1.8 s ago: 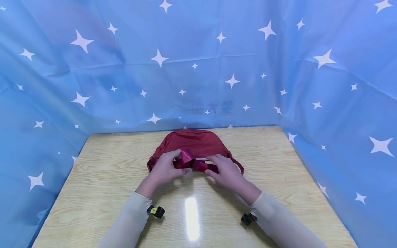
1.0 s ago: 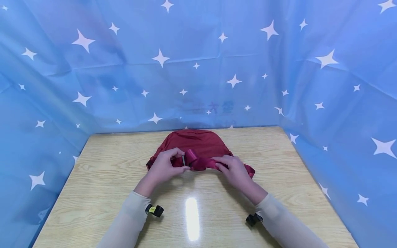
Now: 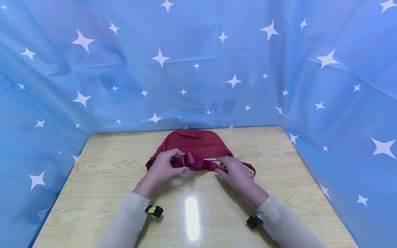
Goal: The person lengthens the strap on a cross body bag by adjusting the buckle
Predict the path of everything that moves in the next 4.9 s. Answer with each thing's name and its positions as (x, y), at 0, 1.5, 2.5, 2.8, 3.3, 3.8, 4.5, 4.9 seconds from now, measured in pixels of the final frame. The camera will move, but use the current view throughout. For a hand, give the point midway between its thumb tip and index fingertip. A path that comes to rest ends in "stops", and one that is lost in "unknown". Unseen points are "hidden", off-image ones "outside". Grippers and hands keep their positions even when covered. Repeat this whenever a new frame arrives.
right hand: (220, 166) (215, 163) (215, 165) (201, 162) (208, 160) (205, 162) (197, 165) (196, 165)

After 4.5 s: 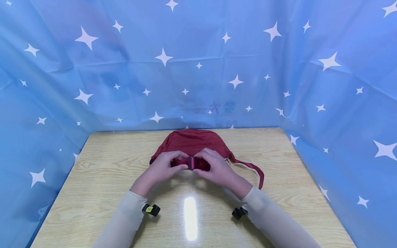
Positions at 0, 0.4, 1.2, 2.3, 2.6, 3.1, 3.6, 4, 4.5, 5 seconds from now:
left hand: (193, 163) (189, 164) (189, 166) (183, 165) (181, 166) (186, 166) (187, 164) (178, 167) (182, 165) (185, 159)
right hand: (198, 165) (198, 165) (198, 167) (196, 166) (196, 167) (194, 166) (192, 166) (194, 166) (193, 166) (190, 167)

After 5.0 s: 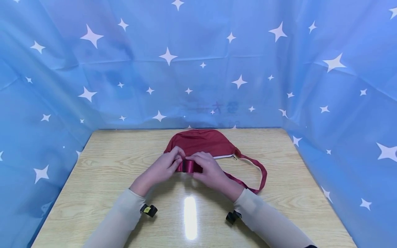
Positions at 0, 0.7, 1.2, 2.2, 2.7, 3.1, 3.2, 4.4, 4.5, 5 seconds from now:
left hand: (188, 159) (180, 167) (187, 162) (191, 166) (190, 167) (187, 168) stops
right hand: (192, 166) (194, 167) (191, 167) (194, 166) (192, 164) (199, 162) (199, 162) (200, 164) (202, 164) (207, 162)

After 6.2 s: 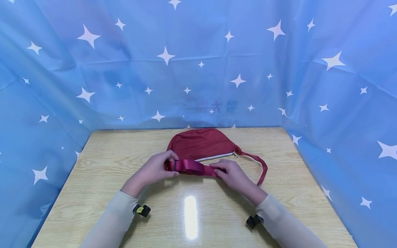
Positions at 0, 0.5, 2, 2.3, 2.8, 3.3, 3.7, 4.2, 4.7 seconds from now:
right hand: (217, 169) (226, 169) (209, 167) (220, 168) (221, 168) (198, 167) (198, 166) (208, 165) (213, 164)

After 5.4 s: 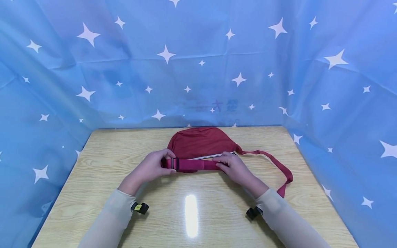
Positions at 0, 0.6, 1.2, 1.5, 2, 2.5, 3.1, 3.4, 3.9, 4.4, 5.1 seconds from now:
right hand: (219, 163) (189, 164) (185, 164) (188, 163) (192, 163) (190, 163) (190, 163) (192, 162) (191, 163) (187, 165) (192, 165)

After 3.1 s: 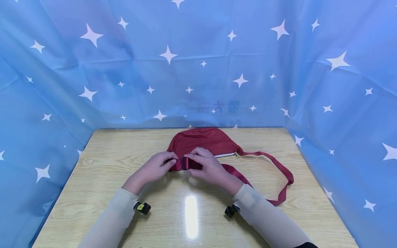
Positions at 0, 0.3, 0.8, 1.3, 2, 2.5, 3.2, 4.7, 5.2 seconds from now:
left hand: (182, 162) (178, 165) (181, 164) (184, 162) (181, 166) (184, 164) (189, 167) stops

